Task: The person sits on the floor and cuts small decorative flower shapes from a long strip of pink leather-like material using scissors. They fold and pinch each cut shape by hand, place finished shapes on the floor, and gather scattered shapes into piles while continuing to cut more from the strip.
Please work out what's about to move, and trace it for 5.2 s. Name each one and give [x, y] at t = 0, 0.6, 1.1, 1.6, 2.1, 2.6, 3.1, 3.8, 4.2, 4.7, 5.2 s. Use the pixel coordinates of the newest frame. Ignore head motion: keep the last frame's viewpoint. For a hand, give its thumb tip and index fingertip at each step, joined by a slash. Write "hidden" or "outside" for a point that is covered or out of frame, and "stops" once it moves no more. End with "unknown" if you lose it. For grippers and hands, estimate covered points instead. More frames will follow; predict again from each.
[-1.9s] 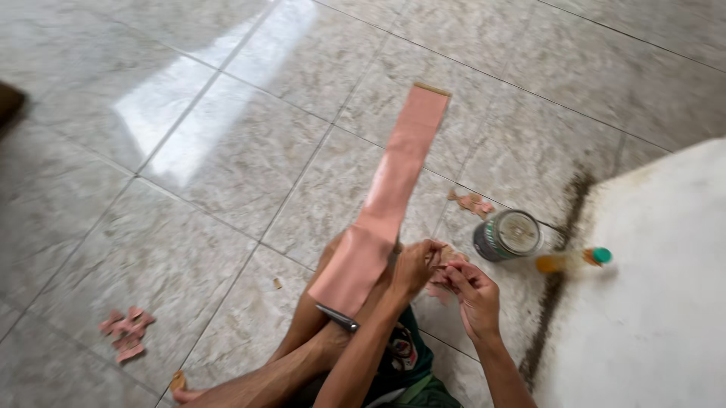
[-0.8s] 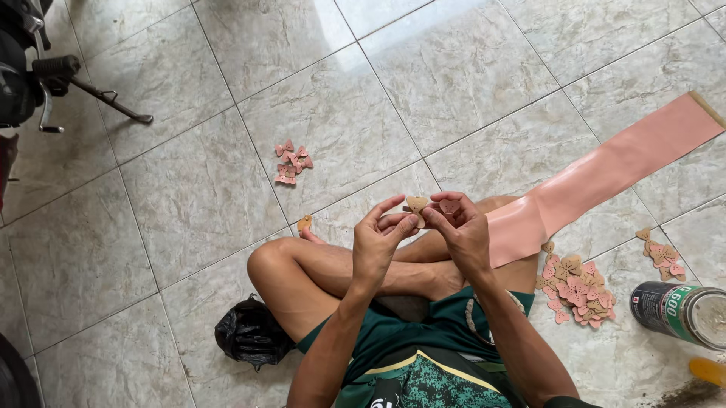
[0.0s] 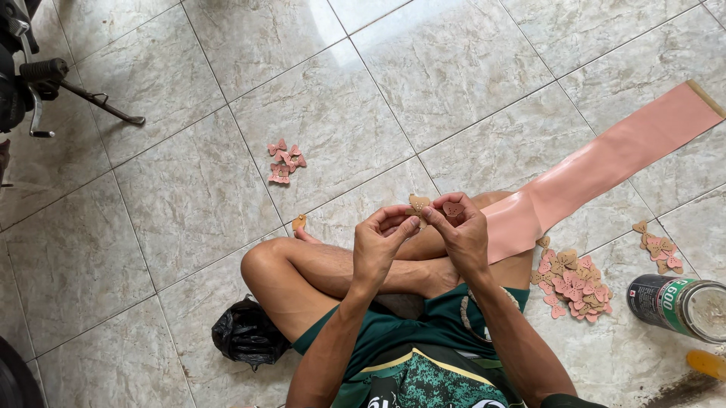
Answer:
pink and tan bow cutout: [420, 207] [419, 206] [418, 207] [403, 212] [336, 247] [332, 256] [309, 283] [297, 298] [297, 295] [291, 283] [301, 250]
short leather band with a pink bow: [453, 211] [452, 210] [451, 211] [434, 210] [359, 232] [352, 240] [327, 265] [314, 278] [314, 277] [313, 267] [332, 241]
left hand: [413, 220]/[412, 207] [413, 218]/[412, 209] [416, 220]/[412, 210] [391, 225]/[397, 214] [277, 312]/[275, 303] outside outside outside outside [271, 329]/[254, 316] [278, 275]/[297, 256]
right hand: [426, 210]/[434, 204] [425, 212]/[432, 203] [426, 212]/[433, 205] [409, 212]/[420, 204] [342, 243]/[348, 232] [335, 252]/[345, 246] [310, 277]/[315, 269] [299, 293]/[302, 284] [300, 291]/[303, 282] [291, 278]/[301, 273] [308, 250]/[318, 238]

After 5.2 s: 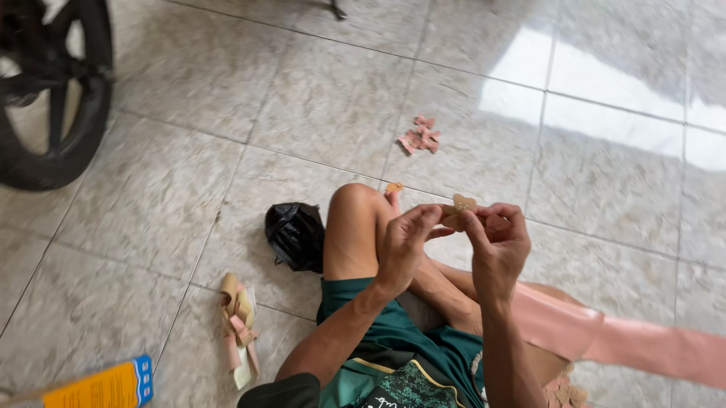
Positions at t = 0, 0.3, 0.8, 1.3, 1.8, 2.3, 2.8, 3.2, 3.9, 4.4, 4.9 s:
pink and tan bow cutout: [462, 210] [463, 214] [461, 215] [463, 219] [470, 222] [479, 226] [475, 229] [477, 213] [487, 221] [484, 230] [494, 242]
short leather band with a pink bow: [496, 223] [500, 221] [497, 227] [502, 229] [510, 230] [522, 230] [514, 224] [503, 233] [504, 237] [512, 241] [520, 244]
left hand: [434, 212]/[453, 211] [443, 208]/[458, 214] [455, 216]/[462, 217] [462, 222]/[462, 220] [471, 224]/[471, 219] [485, 230]/[484, 224] [481, 228]/[482, 220] [486, 220]/[475, 198] [495, 229]/[491, 195] [494, 236]/[485, 193] [491, 239]/[496, 238]
right hand: [469, 214]/[484, 212] [473, 214]/[487, 210] [471, 217]/[487, 216] [480, 223]/[492, 217] [483, 227]/[501, 217] [498, 232]/[514, 221] [505, 229]/[509, 222] [495, 233]/[504, 228] [499, 238]/[510, 230] [495, 244]/[502, 240] [512, 250]/[515, 248]

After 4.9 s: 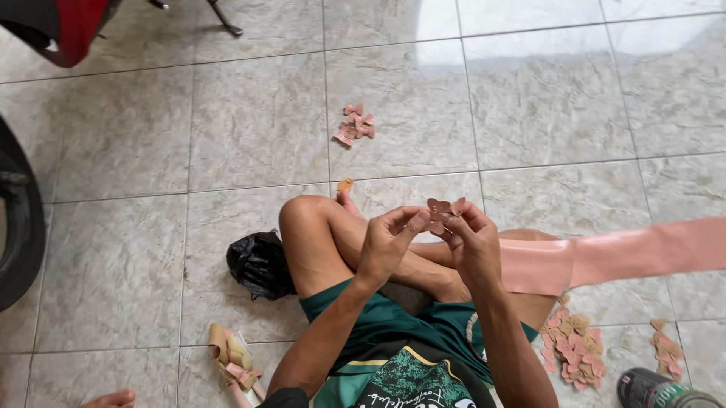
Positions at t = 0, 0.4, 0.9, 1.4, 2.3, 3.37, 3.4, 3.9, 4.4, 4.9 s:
long pink leather strip: [623, 254] [623, 254] [623, 254] [623, 254] [623, 254] [664, 259] stops
scissors with wrapped handles: [487, 281] [487, 281] [487, 281] [487, 281] [487, 281] [528, 344] [524, 344] [527, 321] stops
pink and tan bow cutout: [438, 214] [429, 215] [428, 217] [373, 165] [356, 134] hidden hidden hidden hidden hidden
short leather band with a pink bow: [457, 210] [446, 212] [447, 216] [387, 162] hidden hidden hidden hidden hidden hidden
left hand: [423, 218]/[431, 213] [420, 217]/[423, 215] [407, 216]/[415, 208] [362, 171]/[366, 166] [338, 172]/[337, 175] [498, 278]/[500, 258] [498, 278]/[500, 256] [505, 283]/[506, 253] stops
right hand: [452, 218]/[454, 215] [436, 225]/[441, 215] [431, 219]/[441, 214] [450, 253]/[449, 242] [487, 305]/[491, 298] [505, 348]/[494, 360] [503, 349]/[491, 363] [503, 323]/[490, 337] stops

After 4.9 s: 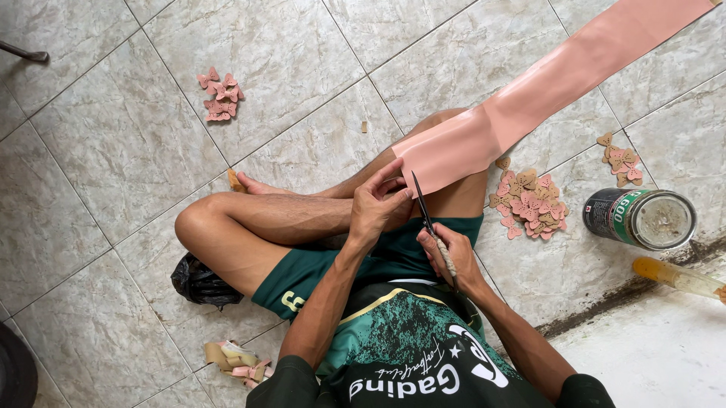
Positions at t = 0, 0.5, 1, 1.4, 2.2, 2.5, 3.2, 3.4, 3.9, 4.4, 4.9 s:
scissors with wrapped handles: [430, 227] [430, 225] [425, 216] [425, 213] [422, 204] [423, 199] [420, 190] [414, 195] [400, 191] stops
thin pink and tan leather band: hidden hidden hidden hidden hidden hidden [401, 169] [380, 175] [403, 192] [571, 153] [687, 224]
left hand: [411, 194]/[402, 159] [411, 194]/[402, 159] [412, 194]/[397, 150] [410, 194]/[394, 148] [409, 195]/[393, 147] [409, 195]/[393, 144] [405, 202]/[392, 149] [387, 201]/[364, 147] [400, 213]/[386, 153] [459, 193]/[452, 153] [555, 230]/[581, 198]
right hand: [420, 233]/[424, 246] [421, 231]/[428, 249] [418, 220]/[420, 238] [417, 218]/[421, 239] [413, 206]/[417, 226] [411, 200]/[417, 223] [413, 194]/[415, 216] [405, 204]/[416, 188] [411, 203]/[409, 174] [591, 158]/[586, 151] [677, 220]/[681, 211]

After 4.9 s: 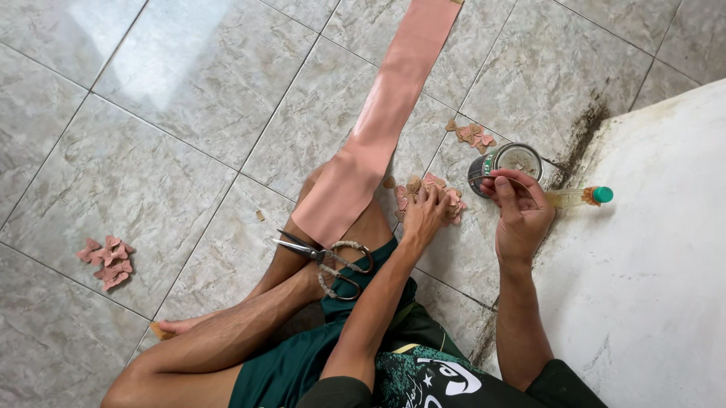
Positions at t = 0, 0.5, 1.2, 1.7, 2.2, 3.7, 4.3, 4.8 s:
thin pink and tan leather band: [510, 177] [480, 175] [249, 256] [235, 257] [232, 258] [199, 275] stops
handful of pink and tan bow cutouts: [431, 198] [437, 207] [181, 283] [173, 284] stops
left hand: [452, 217]/[452, 184] [436, 227]/[445, 207] [202, 285]/[163, 274] [175, 268]/[173, 264] [189, 268]/[182, 269] [170, 311]/[175, 295] [166, 313]/[178, 294] [169, 317]/[180, 299]
right hand: [502, 177]/[502, 169] [481, 174]/[479, 170] [244, 263]/[241, 254] [224, 266]/[223, 255] [218, 266]/[218, 253] [183, 291]/[185, 277] [185, 284]/[192, 273] [189, 293]/[193, 281]

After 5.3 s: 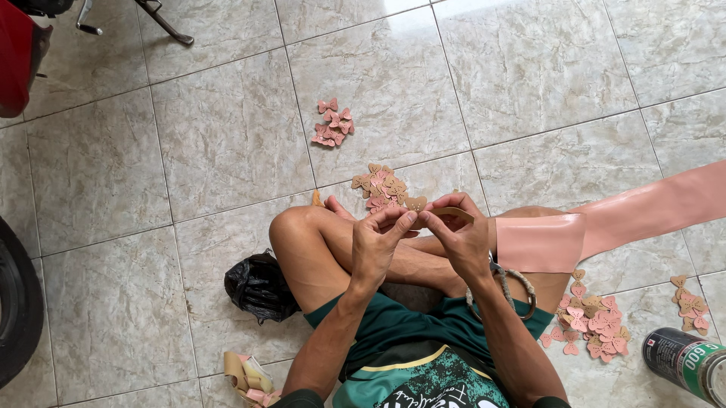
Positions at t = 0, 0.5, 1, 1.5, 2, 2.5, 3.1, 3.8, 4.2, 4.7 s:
thin pink and tan leather band: [448, 211] [450, 211] [447, 207] [435, 212] [433, 213] [447, 210] [452, 235] [455, 207] [462, 204] [455, 210]
pink and tan bow cutout: [415, 206] [415, 212] [410, 210] [409, 203] [412, 205] [422, 208] [439, 235] [482, 213] [488, 206] [469, 206]
pink and tan bow cutout: hidden hidden hidden hidden hidden hidden hidden hidden [412, 188] [429, 207]
left hand: [411, 215]/[415, 211] [414, 221]/[417, 210] [409, 215]/[410, 207] [410, 213]/[400, 195] [414, 214]/[397, 187] [411, 213]/[413, 205] [394, 200]/[393, 196] [401, 196]/[401, 183] [415, 193]/[415, 190] [422, 218]/[422, 208]
right hand: [426, 215]/[436, 207] [429, 214]/[436, 206] [426, 214]/[438, 199] [419, 217]/[431, 204] [422, 215]/[431, 206] [435, 212]/[437, 204] [440, 243]/[444, 226] [460, 209]/[460, 202] [465, 203]/[466, 197] [444, 209]/[445, 202]

